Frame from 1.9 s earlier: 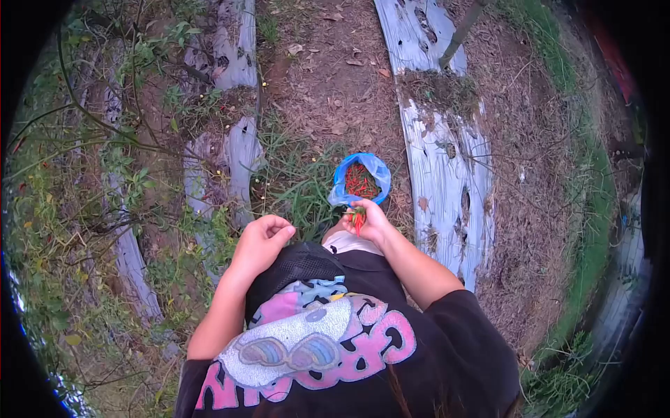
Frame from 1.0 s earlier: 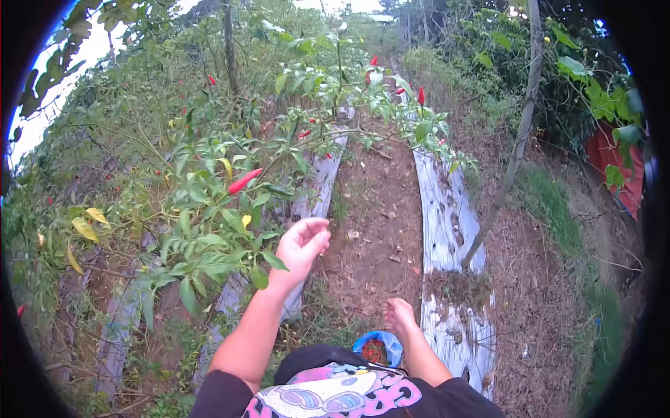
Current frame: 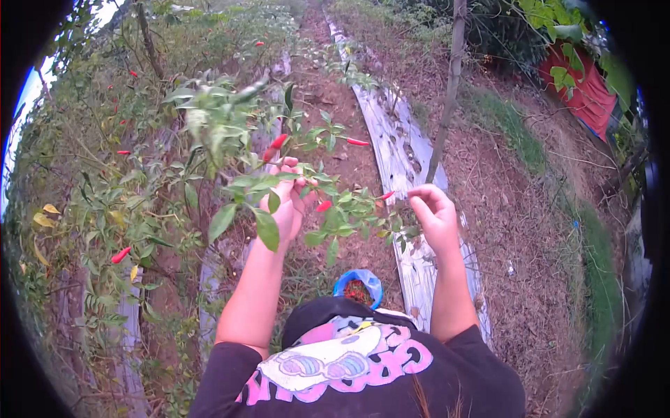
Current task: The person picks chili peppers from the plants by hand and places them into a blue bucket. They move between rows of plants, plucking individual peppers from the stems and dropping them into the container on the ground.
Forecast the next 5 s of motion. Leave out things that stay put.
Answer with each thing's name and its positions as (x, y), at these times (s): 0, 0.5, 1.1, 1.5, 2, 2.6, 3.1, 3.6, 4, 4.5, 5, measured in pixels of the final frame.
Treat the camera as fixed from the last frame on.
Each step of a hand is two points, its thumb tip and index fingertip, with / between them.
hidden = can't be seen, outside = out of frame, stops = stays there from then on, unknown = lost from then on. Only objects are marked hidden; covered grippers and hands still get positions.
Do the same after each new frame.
leafy chili branch: (285, 172) (316, 207) (314, 240) (277, 256) (271, 270) (273, 250) (256, 249) (256, 255) (251, 261) (256, 256) (249, 254)
red chili pepper: (386, 195) (396, 227) (407, 266) hidden hidden hidden hidden hidden hidden hidden hidden
red chili pepper: (357, 142) (357, 142) (357, 142) (357, 142) (340, 257) hidden hidden hidden hidden hidden hidden
small bunch of red chilies: hidden hidden hidden (414, 254) (357, 230) (354, 231) (373, 232) (361, 282) (365, 274) (349, 275) (352, 298)
left hand: (289, 171)/(293, 160) (293, 212)/(294, 201) (296, 240)/(294, 224) (268, 250)/(271, 235) (280, 268)/(275, 252) (267, 236)/(275, 236) (251, 234)/(258, 232) (257, 236)/(262, 235) (251, 238)/(255, 236) (258, 235)/(263, 236) (256, 234)/(259, 232)
right hand: (413, 201)/(411, 194) (385, 235)/(380, 233) (409, 269)/(407, 268) (412, 239)/(400, 239) (334, 242)/(335, 228) (341, 240)/(338, 238) (363, 223)/(353, 224) (348, 314)/(337, 302) (359, 287)/(351, 282) (342, 290)/(339, 287) (350, 315)/(349, 312)

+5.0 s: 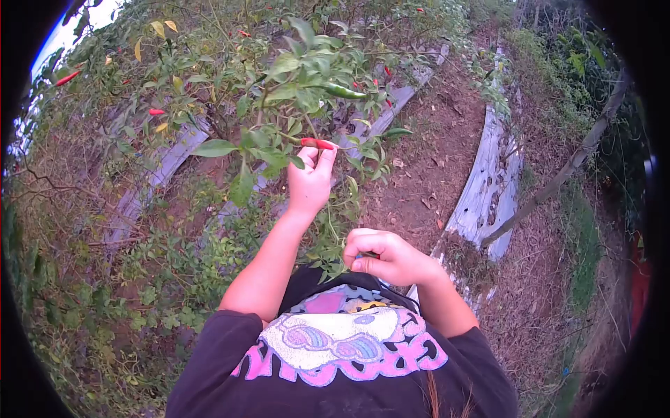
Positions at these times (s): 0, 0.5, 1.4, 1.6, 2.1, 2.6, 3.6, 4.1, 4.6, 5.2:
leafy chili branch: (318, 149) (284, 166) (257, 191) (258, 191) (255, 193) (254, 195) (253, 201) (249, 204) (259, 206) (294, 190)
plump red chili pepper: (316, 143) (316, 143) (316, 143) (316, 143) (316, 143) (316, 143) (316, 143) (316, 143) (316, 143) (305, 239)
small bunch of red chilies: (366, 254) hidden hidden hidden hidden (350, 175) (368, 145) (354, 169) (340, 195) (315, 241)
left hand: (332, 149)/(335, 150) (293, 172)/(298, 172) (266, 198)/(272, 201) (266, 199)/(272, 197) (263, 200)/(269, 202) (263, 203)/(266, 203) (260, 209)/(268, 209) (258, 212)/(264, 209) (267, 212)/(273, 214) (312, 215)/(311, 211)
right hand: (354, 266)/(355, 264) (394, 131)/(390, 130) (351, 170)/(342, 172) (363, 161)/(358, 157) (349, 154)/(347, 153) (335, 179)/(333, 181) (354, 149)/(351, 140) (336, 179)/(332, 175) (347, 176)/(337, 178) (300, 214)/(297, 222)

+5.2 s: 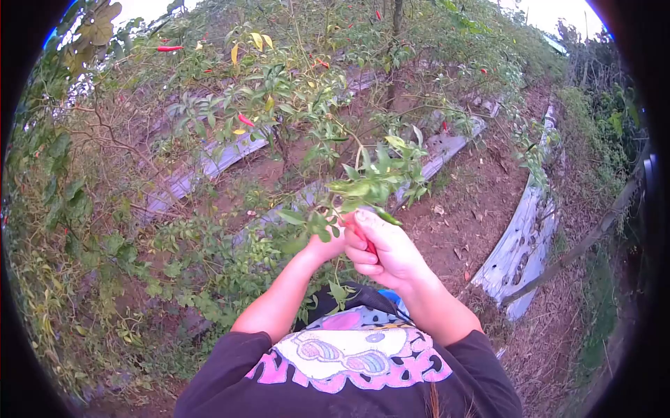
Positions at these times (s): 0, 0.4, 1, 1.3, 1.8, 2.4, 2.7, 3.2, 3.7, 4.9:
leafy chili branch: (351, 204) (352, 202) (384, 209) (404, 207) (428, 205) (421, 129) (421, 129) hidden hidden hidden
leafy chili side branch: (274, 104) (274, 104) (274, 104) (276, 122) (312, 155) (343, 193) (349, 199) (354, 189) (356, 183) hidden
plump red chili pepper: (361, 236) (350, 245) hidden hidden hidden hidden hidden hidden hidden hidden
red chili pepper: (246, 120) (246, 120) (246, 120) (246, 120) (246, 120) (375, 207) hidden hidden hidden hidden
long red chili pepper: (169, 48) (169, 48) (169, 48) (169, 48) (169, 48) (169, 48) (169, 48) (169, 48) (169, 48) (170, 151)
small bunch of red chilies: (366, 242) (358, 248) hidden hidden hidden (416, 225) (377, 222) hidden hidden (231, 147)
left hand: (360, 229)/(360, 227) (364, 249)/(367, 231) (309, 184)/(314, 175) (272, 129)/(302, 132) (301, 140)/(319, 138) (333, 181)/(338, 180) (339, 188)/(342, 186) (351, 199)/(354, 193) (361, 193)/(362, 188) (141, 138)/(145, 133)
right hand: (359, 217)/(355, 223) (346, 227)/(342, 227) (368, 241)/(364, 236) (393, 241)/(391, 236) (415, 246)/(409, 238) (391, 220)/(389, 215) (369, 224)/(373, 212) (375, 234)/(370, 232) (389, 221)/(380, 220) (209, 157)/(213, 153)

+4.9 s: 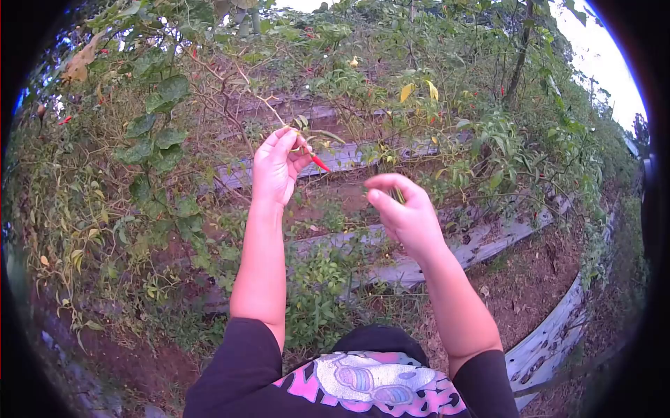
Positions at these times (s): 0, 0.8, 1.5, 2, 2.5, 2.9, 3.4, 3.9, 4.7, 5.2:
long red chili pepper: (320, 163) (301, 203) hidden hidden hidden hidden hidden hidden hidden hidden
small bunch of red chilies: (396, 195) (305, 198) (454, 388) (430, 373) hidden hidden hidden hidden hidden hidden
left hand: (289, 132)/(293, 129) (284, 149)/(278, 137) (291, 234)/(289, 225) (349, 267)/(348, 260) (344, 285)/(342, 279) (341, 296)/(340, 290) (330, 294)/(330, 291) (332, 266)/(333, 266) (335, 249)/(336, 248) (371, 221)/(370, 217)
right hand: (373, 195)/(371, 191) (289, 181)/(293, 187) (463, 378)/(462, 376) (442, 369)/(442, 373) (444, 382)/(442, 382) (449, 366)/(448, 367) (420, 330)/(418, 331) (398, 256)/(397, 256) (385, 235)/(382, 239) (380, 226)/(376, 232)

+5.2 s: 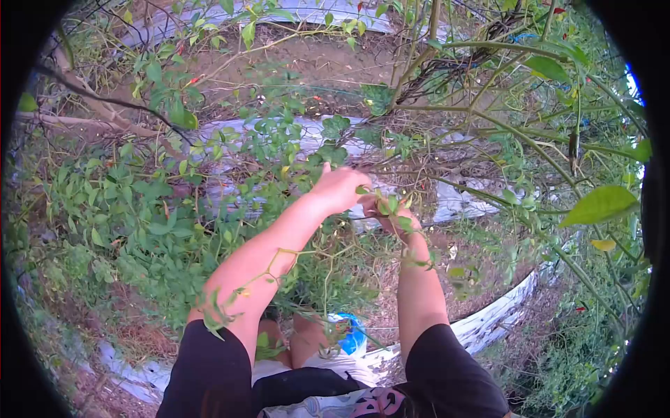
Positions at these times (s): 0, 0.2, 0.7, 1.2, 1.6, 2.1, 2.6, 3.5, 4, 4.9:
thin leafy chili stem: (375, 196) (371, 186) (304, 225) (248, 241) (243, 233) (236, 227) (217, 225) (230, 208) hidden hidden
left hand: (365, 187)/(367, 174) (350, 180)/(349, 178) (275, 215)/(272, 217) (220, 243)/(231, 239) (222, 241)/(226, 232) (215, 234)/(225, 237) (194, 224)/(205, 221) (213, 221)/(222, 213) (196, 296)/(193, 269) (153, 210)/(153, 204)
right hand: (380, 201)/(367, 201) (395, 211)/(384, 209) (400, 321)/(397, 313) (283, 284)/(284, 271) (280, 267)/(276, 253) (265, 240)/(267, 228) (229, 255)/(230, 249) (241, 249)/(246, 248) (375, 325)/(361, 309) (370, 359)/(368, 356)

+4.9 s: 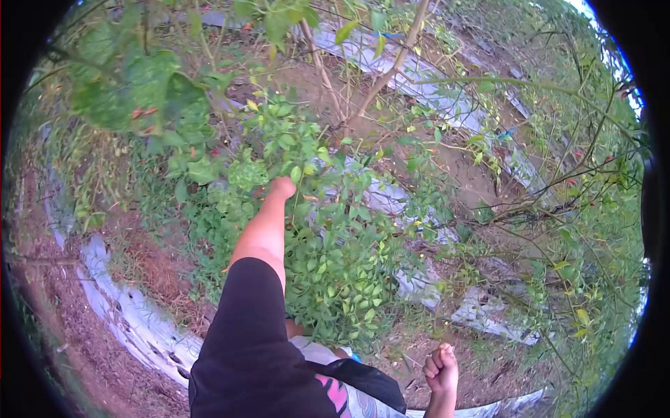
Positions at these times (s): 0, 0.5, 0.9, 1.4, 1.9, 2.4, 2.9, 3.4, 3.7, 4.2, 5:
left hand: (291, 187)/(291, 182) (291, 186)/(287, 187) (277, 193)/(276, 191) (282, 204)/(278, 199) (286, 197)/(285, 195) (292, 199)/(291, 198) (266, 224)/(264, 222) (440, 364)/(449, 355) (467, 363)/(480, 337) (466, 382)/(489, 340) (417, 356)/(427, 331)
right hand: (447, 350)/(444, 349) (432, 346)/(430, 345) (423, 341)/(421, 341) (414, 349)/(413, 348) (411, 350)/(411, 349) (414, 345)/(414, 345) (413, 344)/(411, 344) (448, 327)/(434, 331) (479, 331)/(462, 334) (506, 299)/(492, 314) (615, 253)/(613, 254)

